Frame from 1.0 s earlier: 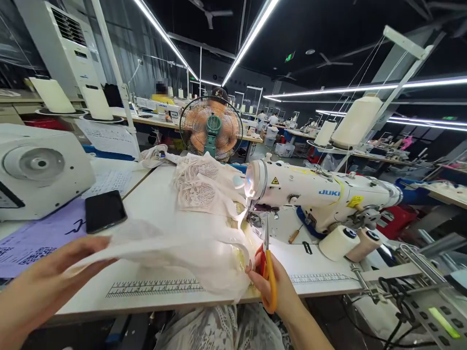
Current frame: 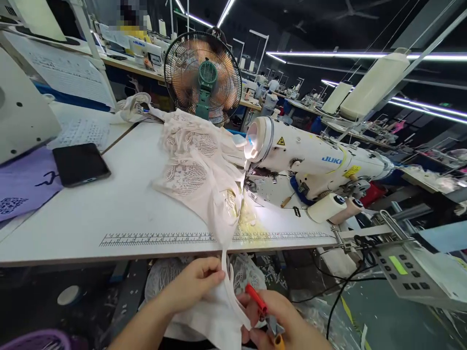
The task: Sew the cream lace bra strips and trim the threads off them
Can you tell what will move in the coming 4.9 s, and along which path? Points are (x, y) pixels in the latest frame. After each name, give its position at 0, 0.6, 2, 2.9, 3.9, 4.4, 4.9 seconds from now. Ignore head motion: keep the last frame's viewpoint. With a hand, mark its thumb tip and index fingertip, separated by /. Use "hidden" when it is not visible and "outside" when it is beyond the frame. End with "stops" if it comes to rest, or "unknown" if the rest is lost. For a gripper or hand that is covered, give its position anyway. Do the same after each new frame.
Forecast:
red and yellow scissors: (259, 292) (249, 298) (245, 316) (284, 311) (276, 316) (267, 314) (265, 312)
cream lace bra: (208, 319) outside outside (238, 320) (228, 337) (227, 344) (228, 346)
left hand: (229, 272)/(217, 286) (210, 305)/(200, 319) (214, 305)/(225, 320) (230, 302)/(229, 293) (240, 301)/(231, 317) (239, 302)/(227, 318) (241, 303)/(237, 320)

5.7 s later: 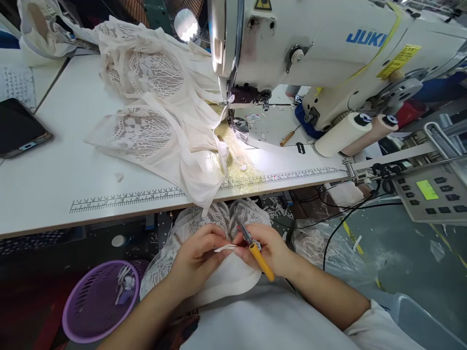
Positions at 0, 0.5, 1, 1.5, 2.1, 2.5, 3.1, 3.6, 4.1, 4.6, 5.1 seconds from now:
red and yellow scissors: (253, 248) (247, 237) (246, 243) (253, 235) (259, 245) (293, 224) (253, 208) (286, 260) (273, 254) (276, 236) (257, 233)
cream lace bra: (228, 276) (240, 275) (241, 275) (240, 278) (236, 277) (224, 268) (226, 274) (216, 249) (218, 262) (218, 262) (220, 258)
left hand: (230, 247)/(233, 252) (235, 255)/(240, 259) (234, 249)/(240, 254) (232, 249)/(231, 249) (229, 251)/(230, 251) (213, 250)/(213, 254) (222, 270)/(227, 239) (220, 212)/(222, 217) (215, 252)/(236, 245) (218, 251)/(236, 248) (222, 247)/(236, 237)
right hand: (233, 254)/(250, 255) (241, 258)/(244, 258) (240, 258)/(249, 253) (240, 249)/(250, 249) (237, 253)/(256, 249) (269, 225)/(271, 231) (239, 227)/(246, 223) (302, 261)/(271, 277) (281, 247)/(263, 275) (274, 259)/(262, 252) (231, 266)/(239, 241)

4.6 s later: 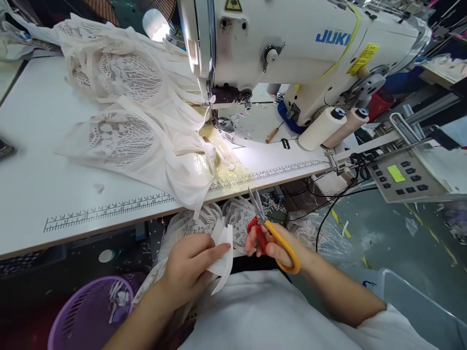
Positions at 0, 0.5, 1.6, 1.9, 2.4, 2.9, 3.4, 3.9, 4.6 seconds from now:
red and yellow scissors: (266, 231) (249, 230) (267, 167) (248, 164) (265, 128) (254, 119) stops
cream lace bra: (212, 264) (213, 260) (199, 215) (210, 194) (178, 201) (182, 194) (179, 203) (170, 209) (164, 210)
small flat black tool: (285, 144) (285, 144) (285, 144) (285, 144) (283, 143) (281, 141) (280, 140) (227, 171) (201, 168)
left hand: (211, 254)/(229, 248) (215, 248)/(228, 237) (161, 202)/(169, 182) (227, 191)/(234, 176) (189, 196)/(199, 171) (205, 198)/(213, 182) (198, 185)/(206, 178) (199, 197)/(203, 180) (195, 206)/(202, 183)
right hand: (265, 254)/(255, 248) (225, 266)/(232, 241) (256, 181)/(261, 175) (253, 176)/(256, 171) (265, 130)/(270, 132) (269, 122)/(267, 123) (279, 141)/(279, 140) (230, 169)/(237, 173) (207, 173)/(207, 180)

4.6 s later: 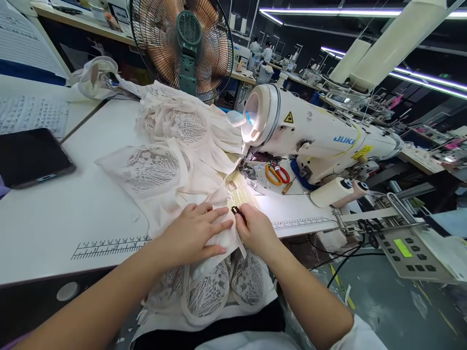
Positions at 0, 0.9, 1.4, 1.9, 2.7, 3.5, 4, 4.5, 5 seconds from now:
small flat black tool: (237, 212) (232, 215) (232, 214) (239, 225) (241, 246) (228, 221) (237, 232) (238, 230) hidden
left hand: (224, 248)/(232, 225) (224, 252)/(230, 229) (221, 256)/(232, 236) (220, 255)/(233, 240) (221, 250)/(230, 231) (219, 262)/(228, 236) (220, 261)/(231, 235) stops
right hand: (238, 216)/(238, 223) (233, 220)/(235, 227) (232, 220)/(234, 226) (239, 229)/(241, 236) (247, 251)/(239, 254) (231, 225)/(231, 230) (243, 235)/(242, 240) (242, 235)/(243, 239) (246, 232)/(238, 223)

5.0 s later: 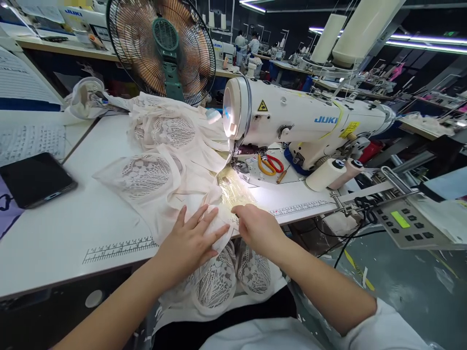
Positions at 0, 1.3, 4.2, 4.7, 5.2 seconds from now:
cream lace bra: (193, 241) (188, 246) hidden (172, 276) (178, 221)
small flat black tool: hidden (308, 215) (293, 184) stops
right hand: (240, 223)/(233, 216) (304, 220)/(307, 227) (264, 210)/(260, 206) (254, 203)/(249, 200) (234, 198)/(229, 194)

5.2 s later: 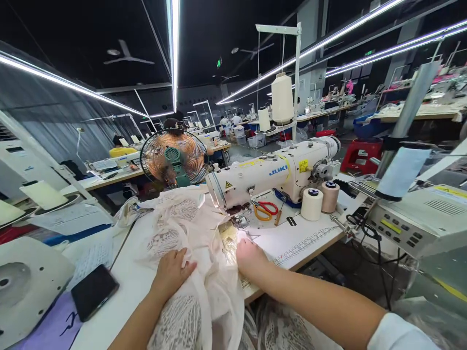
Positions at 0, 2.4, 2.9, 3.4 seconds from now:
cream lace bra: (201, 297) (183, 244) (171, 256) (197, 299)
left hand: (190, 264)/(186, 254) (147, 264)/(157, 265) unknown
right hand: (243, 257)/(239, 253) (223, 236)/(225, 240) (230, 238)/(229, 239) (239, 270)/(238, 269)

